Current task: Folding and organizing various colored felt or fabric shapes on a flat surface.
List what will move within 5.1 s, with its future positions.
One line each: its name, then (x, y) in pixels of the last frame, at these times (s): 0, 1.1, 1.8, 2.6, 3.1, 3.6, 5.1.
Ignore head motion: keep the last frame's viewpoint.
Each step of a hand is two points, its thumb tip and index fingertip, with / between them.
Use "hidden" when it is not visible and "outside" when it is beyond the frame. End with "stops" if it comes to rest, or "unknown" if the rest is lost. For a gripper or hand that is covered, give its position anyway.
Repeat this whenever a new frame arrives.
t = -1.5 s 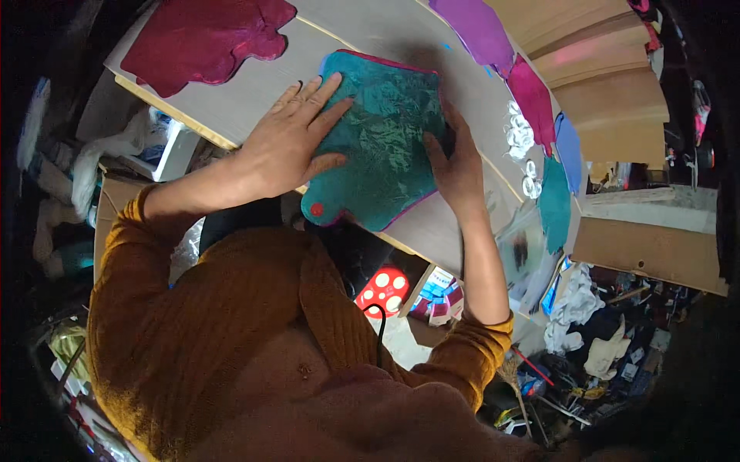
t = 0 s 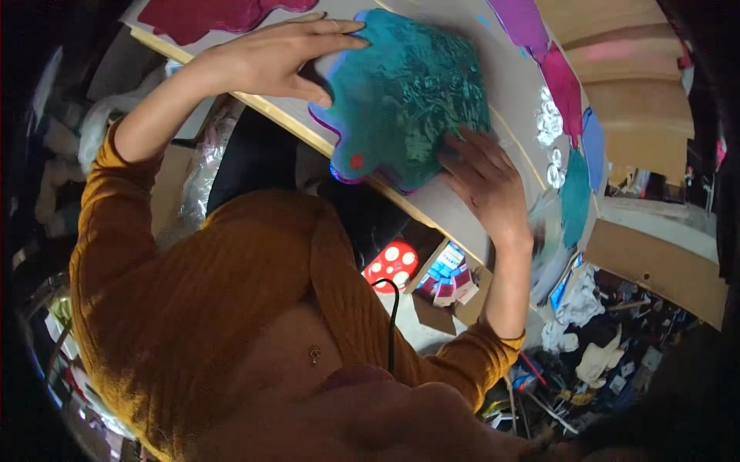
left hand: (319, 99)/(364, 40) (328, 120)/(324, 98) (334, 172)/(338, 151) (318, 117)/(322, 99) (317, 111)/(322, 89) (279, 95)/(269, 81) (348, 93)/(368, 42)
right hand: (446, 181)/(448, 159) (394, 42)/(400, 10) (374, 40)/(353, 19) (424, 108)/(427, 73) (357, 186)/(329, 123) (334, 178)/(337, 133) (483, 103)/(487, 92)

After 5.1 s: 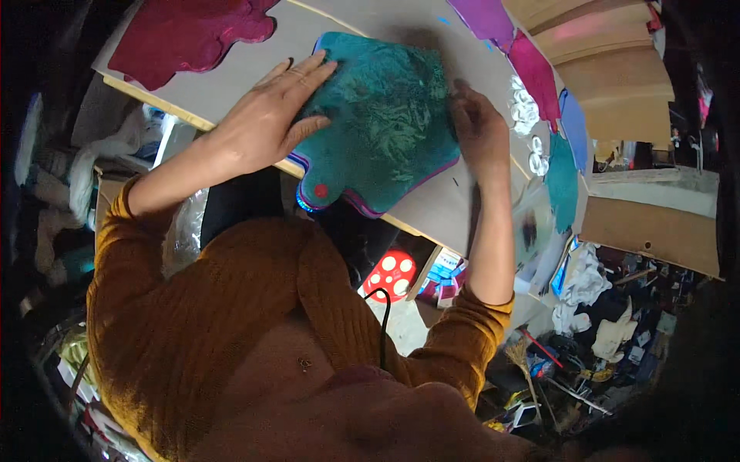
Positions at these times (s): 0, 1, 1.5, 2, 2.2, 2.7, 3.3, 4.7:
stack of teal and magenta foil shapes: (376, 120) (382, 119) (377, 118) (378, 125) (376, 132) stops
left hand: (319, 119)/(332, 65) (332, 175)/(343, 134) (330, 177)/(341, 139) (333, 176)/(340, 141) (330, 175)/(337, 139) (334, 166)/(348, 121) (333, 159)/(345, 126) (301, 163)/(322, 139)
right hand: (456, 105)/(458, 94) (360, 44)/(356, 22) (349, 59)/(324, 36) (352, 55)/(333, 47) (365, 67)/(349, 57) (384, 127)/(375, 102) (371, 113)/(363, 91) (361, 126)/(347, 97)

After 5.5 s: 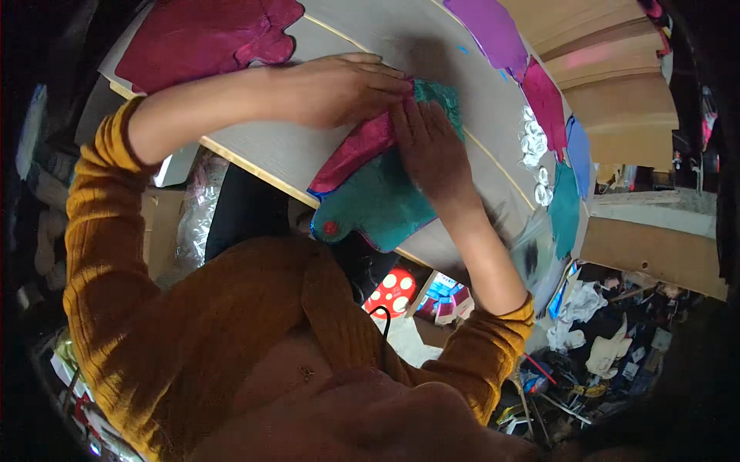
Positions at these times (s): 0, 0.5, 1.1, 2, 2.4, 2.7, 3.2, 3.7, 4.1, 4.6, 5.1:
stack of teal and magenta foil shapes: (388, 164) (387, 164) (397, 156) (401, 154) (399, 160) (408, 161) (405, 160) (409, 161) (396, 157) (389, 158) (385, 158)
left hand: (372, 116)/(392, 99) (365, 129)/(404, 95) (360, 133)/(397, 106) (357, 132)/(392, 120) (353, 129)/(396, 117) (359, 137)/(395, 119) (366, 138)/(403, 121) (368, 173)/(419, 146) (368, 139)/(403, 121) (367, 148)/(408, 145) (364, 149)/(402, 144)
right hand: (406, 139)/(396, 105) (406, 142)/(396, 107) (323, 232)/(326, 168) (299, 231)/(309, 175) (299, 213)/(309, 174) (333, 235)/(332, 199) (463, 151)/(475, 133) (462, 147)/(468, 136) (428, 126)/(433, 106) (406, 114)/(415, 111) (419, 113)/(435, 92)

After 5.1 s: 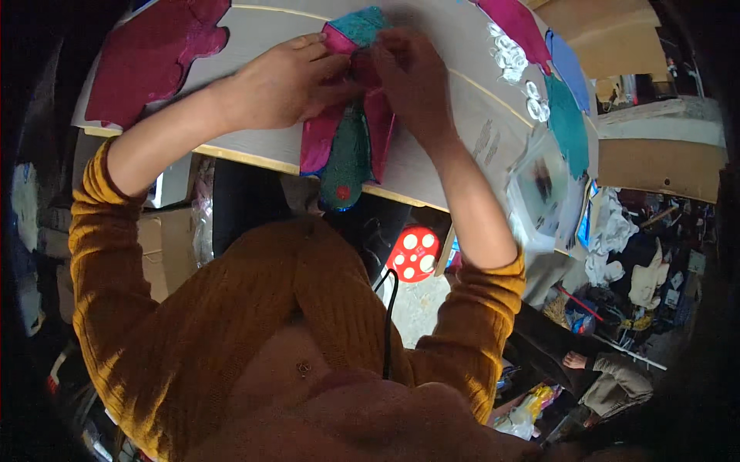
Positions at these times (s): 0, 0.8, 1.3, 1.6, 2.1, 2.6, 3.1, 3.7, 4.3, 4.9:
clear plastic bag with printed text: (482, 150) (482, 150) (478, 147) (492, 141) (500, 150) (528, 167) (528, 179) hidden hidden hidden
right hand: (371, 53)/(385, 30) (357, 120)/(378, 66) (439, 137)/(428, 103) (467, 157)/(440, 123) (460, 164)/(464, 127) (511, 174)/(510, 141) (361, 171)/(382, 92) (366, 161)/(377, 79) unknown

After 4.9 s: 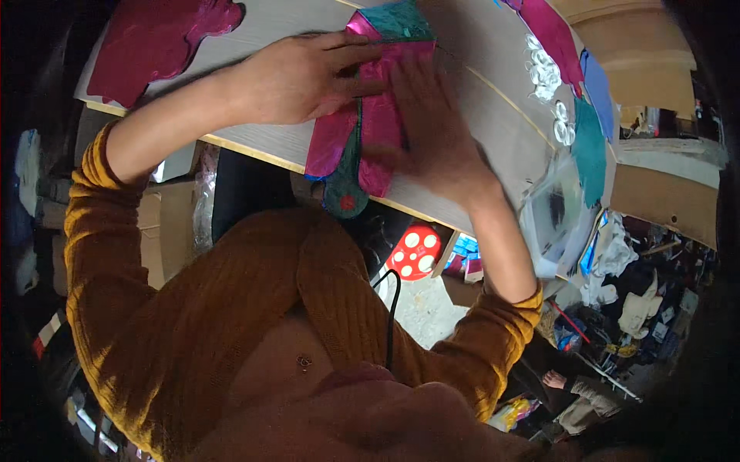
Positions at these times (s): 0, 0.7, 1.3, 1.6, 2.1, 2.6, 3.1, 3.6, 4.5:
left hand: (331, 102)/(380, 85) (344, 100)/(377, 76) (329, 76)/(358, 25) (336, 78)/(372, 34) (346, 74)/(394, 25) (309, 163)/(341, 102) (311, 165)/(371, 69) (334, 135)/(393, 51) (346, 99)/(389, 53)
right hand: (369, 149)/(397, 64) (379, 119)/(410, 47) (375, 123)/(409, 46) (372, 124)/(404, 48) (374, 123)/(395, 51) unknown

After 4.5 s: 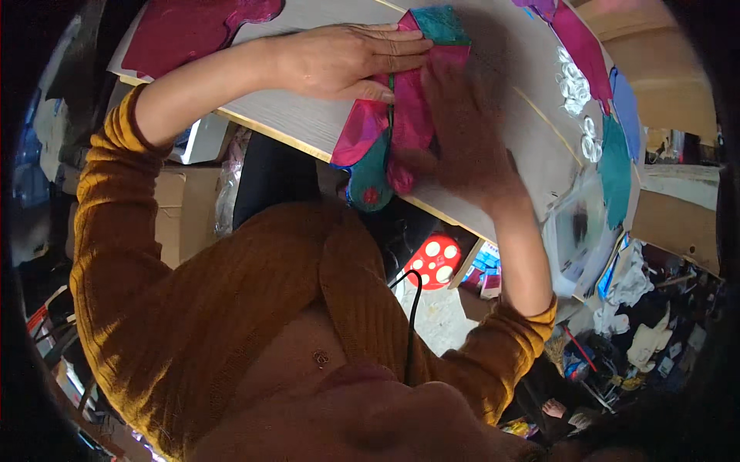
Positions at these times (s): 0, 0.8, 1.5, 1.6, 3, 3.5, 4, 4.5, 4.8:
stack of teal and magenta foil shapes: (397, 104) (402, 104) (401, 110) (400, 110) (390, 154) (414, 119) (415, 111) (427, 112) (407, 164)
right hand: (401, 150)/(423, 70) (370, 213)/(344, 145) (369, 200)/(343, 156) (369, 207)/(339, 164) (414, 214)/(401, 190) (437, 185)/(435, 171) (435, 164)/(447, 149) (446, 183)/(452, 166) (441, 202)/(432, 187)

